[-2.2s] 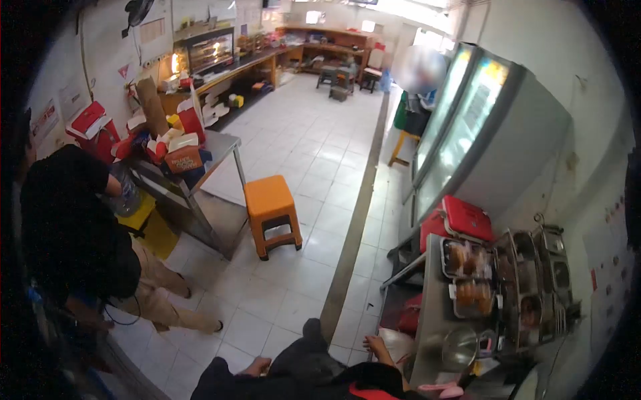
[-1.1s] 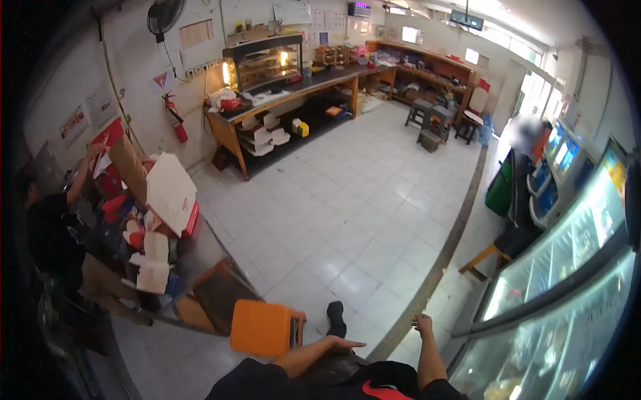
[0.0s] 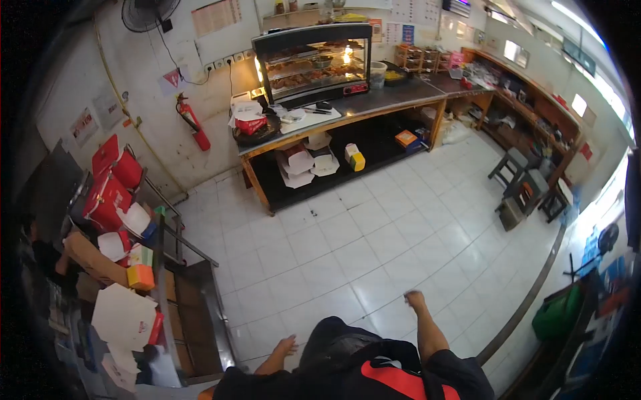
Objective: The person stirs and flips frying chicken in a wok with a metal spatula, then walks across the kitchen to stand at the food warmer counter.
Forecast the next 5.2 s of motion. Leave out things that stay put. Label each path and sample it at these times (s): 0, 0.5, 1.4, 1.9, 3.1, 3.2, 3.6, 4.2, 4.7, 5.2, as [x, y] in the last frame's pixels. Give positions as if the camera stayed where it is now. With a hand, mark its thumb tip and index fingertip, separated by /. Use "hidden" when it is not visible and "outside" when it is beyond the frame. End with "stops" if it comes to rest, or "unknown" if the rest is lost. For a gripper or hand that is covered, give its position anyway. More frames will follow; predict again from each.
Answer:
left hand: [295, 336]/[295, 343] [318, 245]/[320, 256] [319, 149]/[320, 158] [287, 125]/[288, 136] [286, 128]/[286, 137] [286, 129]/[286, 138] [286, 129]/[284, 137] [288, 129]/[285, 137] [292, 126]/[292, 133] [293, 122]/[294, 131]
right hand: [406, 295]/[405, 297] [405, 267]/[406, 265] [399, 132]/[401, 137] [376, 103]/[381, 110] [376, 106]/[382, 113] [372, 103]/[377, 111] [371, 105]/[375, 113] [345, 109]/[351, 113] [363, 104]/[370, 107] [374, 108]/[382, 111]

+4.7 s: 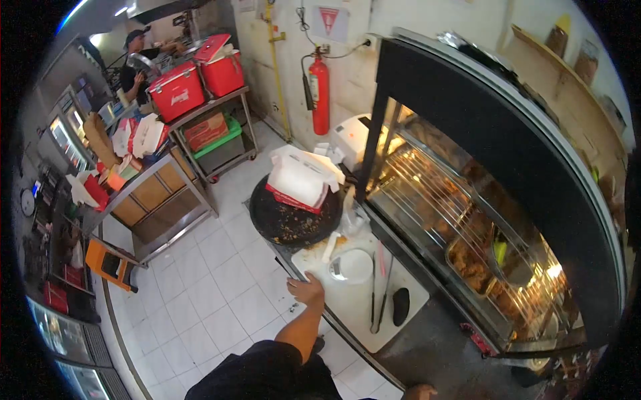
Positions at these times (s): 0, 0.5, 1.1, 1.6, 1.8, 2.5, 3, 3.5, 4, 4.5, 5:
left hand: [308, 274]/[289, 280] [312, 273]/[294, 283] [309, 273]/[298, 284] [311, 274]/[297, 285] [311, 275]/[297, 285] [313, 276]/[300, 288] [314, 277]/[301, 288] [309, 271]/[290, 279] stops
right hand: [439, 371]/[436, 381] [431, 391]/outside [436, 393]/outside [435, 394]/outside [436, 393]/outside [436, 394]/outside [435, 395]/outside [435, 381]/[431, 393] [434, 373]/[436, 384] stops

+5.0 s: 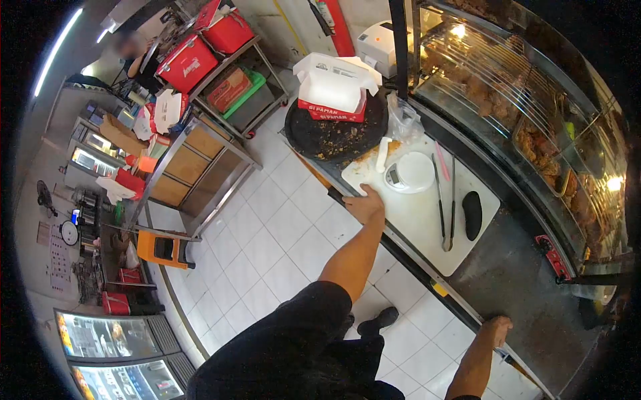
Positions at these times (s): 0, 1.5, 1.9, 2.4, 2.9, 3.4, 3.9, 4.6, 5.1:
left hand: [362, 187]/[345, 200] [363, 187]/[351, 198] [369, 189]/[358, 206] [372, 192]/[361, 207] [383, 197]/[362, 199] [372, 191]/[359, 206] [374, 190]/[359, 205] [367, 187]/[356, 203] [367, 187]/[356, 204]
right hand: [513, 303]/[513, 319] [510, 327]/[501, 348] [510, 327]/[501, 348] [511, 327]/[502, 348] [512, 328]/[503, 349] [512, 329]/[503, 349] [512, 328]/[503, 349] [512, 324]/[503, 343] [510, 326]/[499, 343]

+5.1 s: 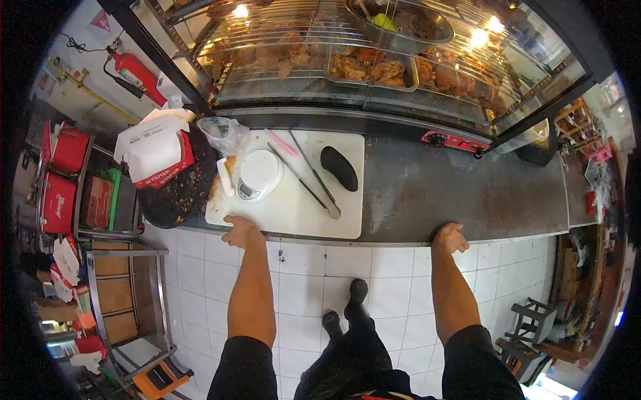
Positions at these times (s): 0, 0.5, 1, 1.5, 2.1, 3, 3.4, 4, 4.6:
left hand: [227, 219]/[232, 238] [227, 218]/[232, 237] [226, 219]/[232, 238] [225, 221]/[229, 240] outside outside outside outside outside
right hand: [461, 227]/[463, 246] [463, 226]/[464, 246] [463, 228]/[469, 250] [462, 226]/[466, 246] [404, 227]/[417, 223] outside outside outside outside

